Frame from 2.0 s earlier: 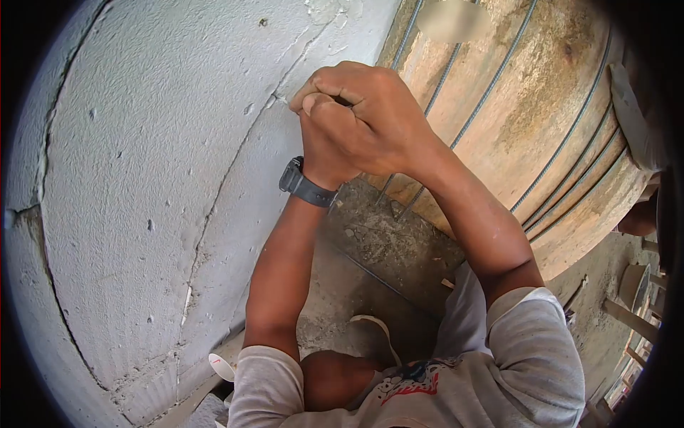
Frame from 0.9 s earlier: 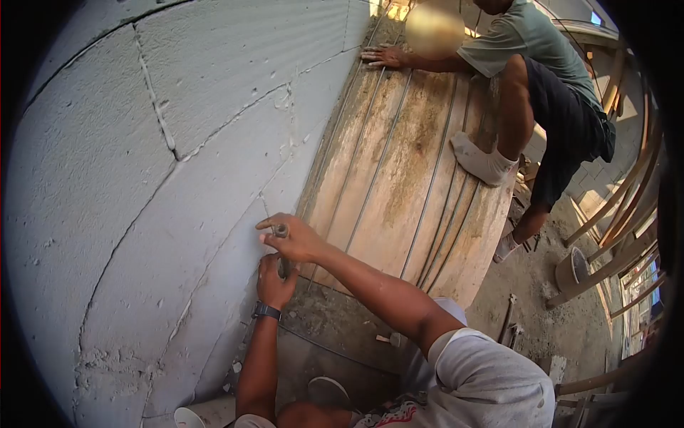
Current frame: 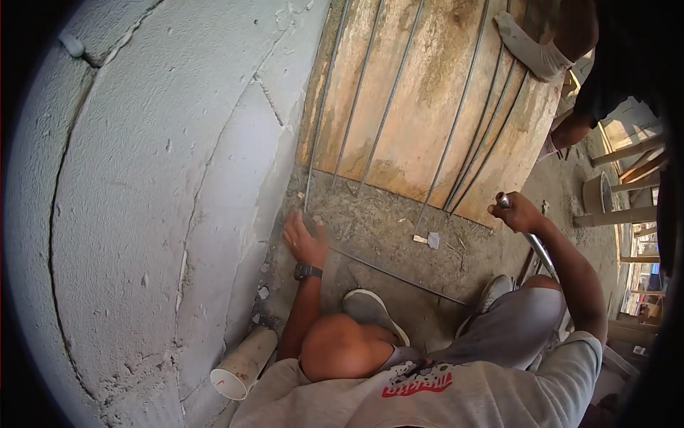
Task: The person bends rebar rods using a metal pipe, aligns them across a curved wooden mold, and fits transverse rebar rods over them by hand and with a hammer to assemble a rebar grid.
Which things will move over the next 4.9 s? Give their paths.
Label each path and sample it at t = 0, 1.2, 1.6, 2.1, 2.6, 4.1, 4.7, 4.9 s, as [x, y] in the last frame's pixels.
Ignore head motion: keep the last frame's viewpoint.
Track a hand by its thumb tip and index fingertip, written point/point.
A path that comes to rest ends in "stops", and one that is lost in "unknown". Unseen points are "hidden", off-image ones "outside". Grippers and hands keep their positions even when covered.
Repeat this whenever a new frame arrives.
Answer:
shiny metal pipe: [534, 244] [540, 194] stops
short rebar rod: [390, 275] [410, 263] [455, 253] [424, 200] [421, 196] [426, 180] stops
left hand: [324, 226]/[305, 212] [394, 262]/[383, 253] [451, 258]/[441, 248] [416, 203]/[405, 195] [412, 196]/[402, 191] [419, 183]/[407, 178] stops
right hand: [492, 209]/[503, 217] [468, 285]/[468, 280] [513, 277]/[516, 279] [490, 233]/[496, 236] [484, 225]/[490, 227] [494, 207]/[499, 211] stops

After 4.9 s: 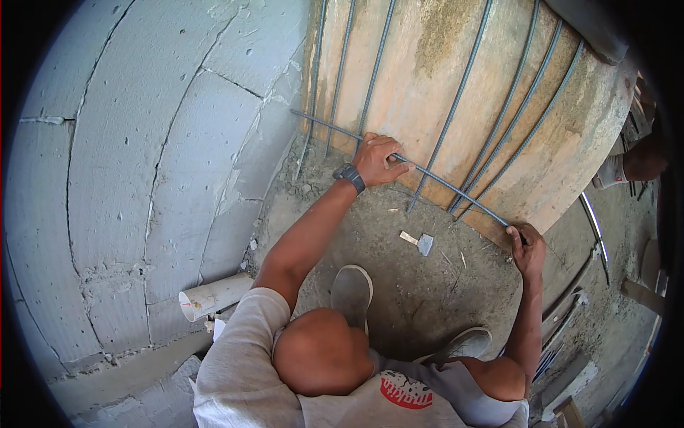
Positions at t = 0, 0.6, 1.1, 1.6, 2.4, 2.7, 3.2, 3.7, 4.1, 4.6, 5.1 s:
short rebar rod: [411, 165] [415, 154] [418, 154] [418, 154] [502, 203] [484, 192] [484, 197] [479, 198] [473, 191] stops
claw hammer: [564, 319] [564, 319] [564, 319] [564, 319] [564, 319] [569, 314] [547, 316] [564, 329] [562, 316] [562, 312] [558, 312]
left hand: [411, 168]/[397, 159] [413, 159]/[402, 147] [413, 157]/[400, 146] [412, 156]/[402, 144] [509, 217]/[506, 208] [510, 216]/[504, 207] [510, 226]/[505, 215] [505, 221]/[505, 212] [504, 217]/[505, 209] stops
right hand: [512, 228]/[518, 235] [519, 221]/[525, 228] [517, 219]/[523, 224] [518, 217]/[523, 226] [552, 241]/[557, 235] [562, 315]/[567, 322] [555, 315]/[540, 315] [575, 333]/[568, 326] [575, 316]/[566, 313] [575, 309]/[566, 307] [570, 309]/[559, 307]

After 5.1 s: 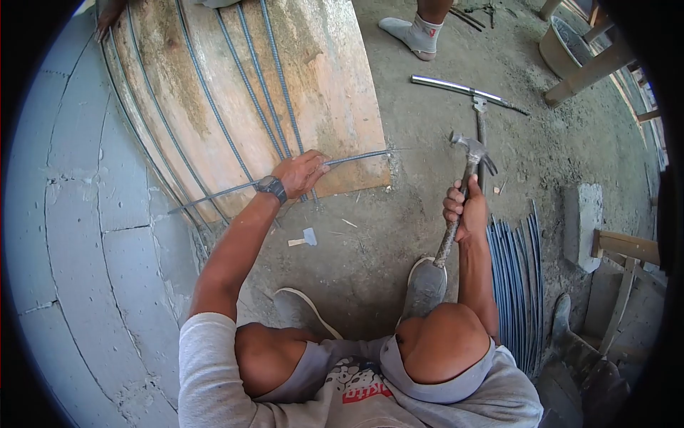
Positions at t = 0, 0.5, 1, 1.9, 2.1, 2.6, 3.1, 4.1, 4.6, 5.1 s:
short rebar rod: [286, 174] [283, 176] [282, 176] [280, 175] [276, 177] [262, 182] [248, 187] [248, 187] [240, 189] [245, 186]
claw hammer: [464, 188] [447, 186] [431, 192] [409, 199] [436, 191] [453, 206] hidden hidden hidden hidden
long bent rebar rod: [245, 77] [245, 77] [245, 77] [245, 77] [245, 77] [245, 77] [245, 77] [245, 77] [245, 77] [224, 70]
long bent rebar rod: [263, 75] [263, 75] [263, 75] [263, 75] [263, 75] [263, 75] [263, 75] [263, 75] [251, 37] [266, 53]
long bent rebar rod: [282, 73] [282, 73] [282, 73] [282, 73] [282, 73] [282, 73] [282, 73] [282, 73] [274, 31] [287, 46]
left hand: [325, 169]/[327, 161] [323, 171]/[328, 161] [321, 171]/[329, 159] [320, 170]/[327, 159] [319, 171]/[326, 159] [320, 173]/[325, 159] [304, 179]/[302, 163] [298, 198]/[290, 180] [286, 206]/[274, 179] [288, 201]/[274, 174]
right hand: [474, 174]/[458, 184] [457, 171]/[442, 183] [437, 177]/[425, 194] [425, 180]/[412, 196] [440, 176]/[424, 188] [444, 209]/[456, 211] [405, 174]/[401, 172] [295, 165]/[280, 146] [285, 163]/[280, 149] [289, 152]/[288, 147]

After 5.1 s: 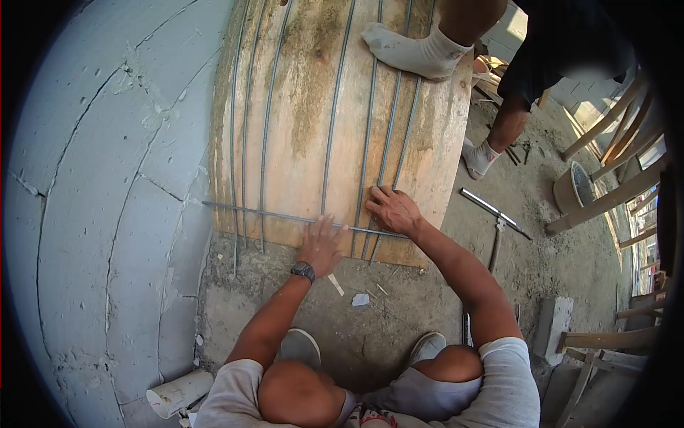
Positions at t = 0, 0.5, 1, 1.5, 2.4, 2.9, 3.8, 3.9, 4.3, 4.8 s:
short rebar rod: [310, 220] [304, 220] [305, 220] [300, 221] [324, 226] stops
long bent rebar rod: [370, 118] [355, 106] stops
long bent rebar rod: [391, 123] [406, 107] [408, 95] [392, 61] stops
long bent rebar rod: [409, 128] [428, 120] [436, 105] [432, 130] [419, 43] stops
left hand: [342, 251]/[344, 223] [336, 254]/[344, 227] [338, 256]/[344, 228] [345, 251]/[345, 221] [357, 250]/[359, 221] [374, 254]/[371, 222] [377, 252]/[377, 227] [370, 252]/[373, 228] [378, 251]/[393, 226] [363, 248]/[381, 229]
right hand: [375, 212]/[375, 207] [390, 225]/[386, 212] [396, 232]/[385, 212] [382, 236]/[381, 212] [444, 245]/[455, 231] [416, 253]/[426, 239] [446, 272]/[460, 254] [473, 294]/[484, 283] [487, 345]/[489, 343] [494, 340]/[496, 340]

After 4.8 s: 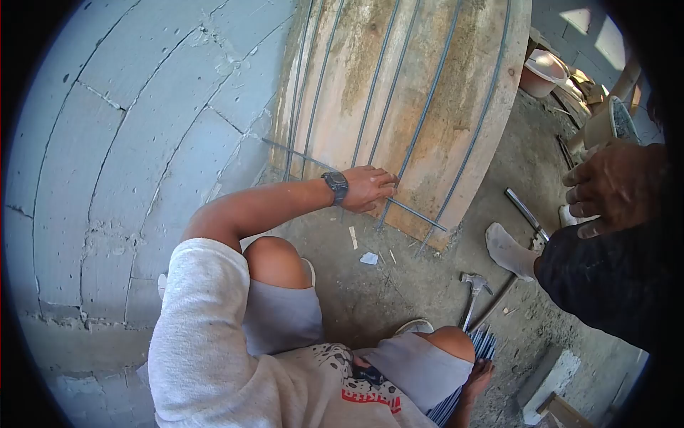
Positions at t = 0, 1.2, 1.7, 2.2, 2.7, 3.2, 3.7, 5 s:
short rebar rod: [358, 184] [329, 169] stops
short rebar rod: hidden [328, 179] [328, 158] [347, 138] [344, 121] stops
left hand: [374, 204]/[394, 190] [353, 193]/[367, 202] [311, 130]/[326, 130] [328, 118]/[337, 128] [330, 105]/[341, 116] stops
right hand: [482, 361]/[485, 362] [292, 139]/[314, 135] [370, 199]/[381, 211] [392, 158]/[403, 161] [401, 136]/[405, 131] [403, 143]/[406, 138] stops

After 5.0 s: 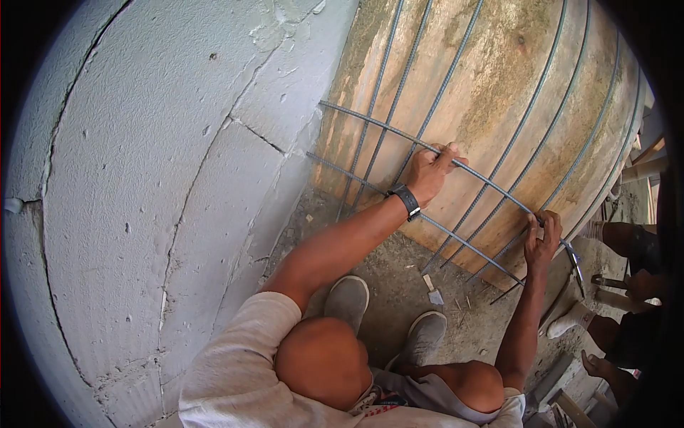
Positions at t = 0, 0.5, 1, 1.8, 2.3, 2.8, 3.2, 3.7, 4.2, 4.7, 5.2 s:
short rebar rod: [460, 164] [460, 165] [458, 163] [449, 159] [447, 157] [445, 156] [482, 179] [494, 187] [495, 190] [489, 184] [472, 175]
left hand: [455, 145]/[459, 155] [455, 144]/[458, 155] [455, 143]/[457, 155] [352, 113]/[356, 108] [343, 110]/[353, 107] [345, 111]/[352, 109] [337, 108]/[348, 107] [336, 107]/[347, 106] [333, 108]/[345, 105] [336, 109]/[347, 106] [339, 111]/[351, 106]

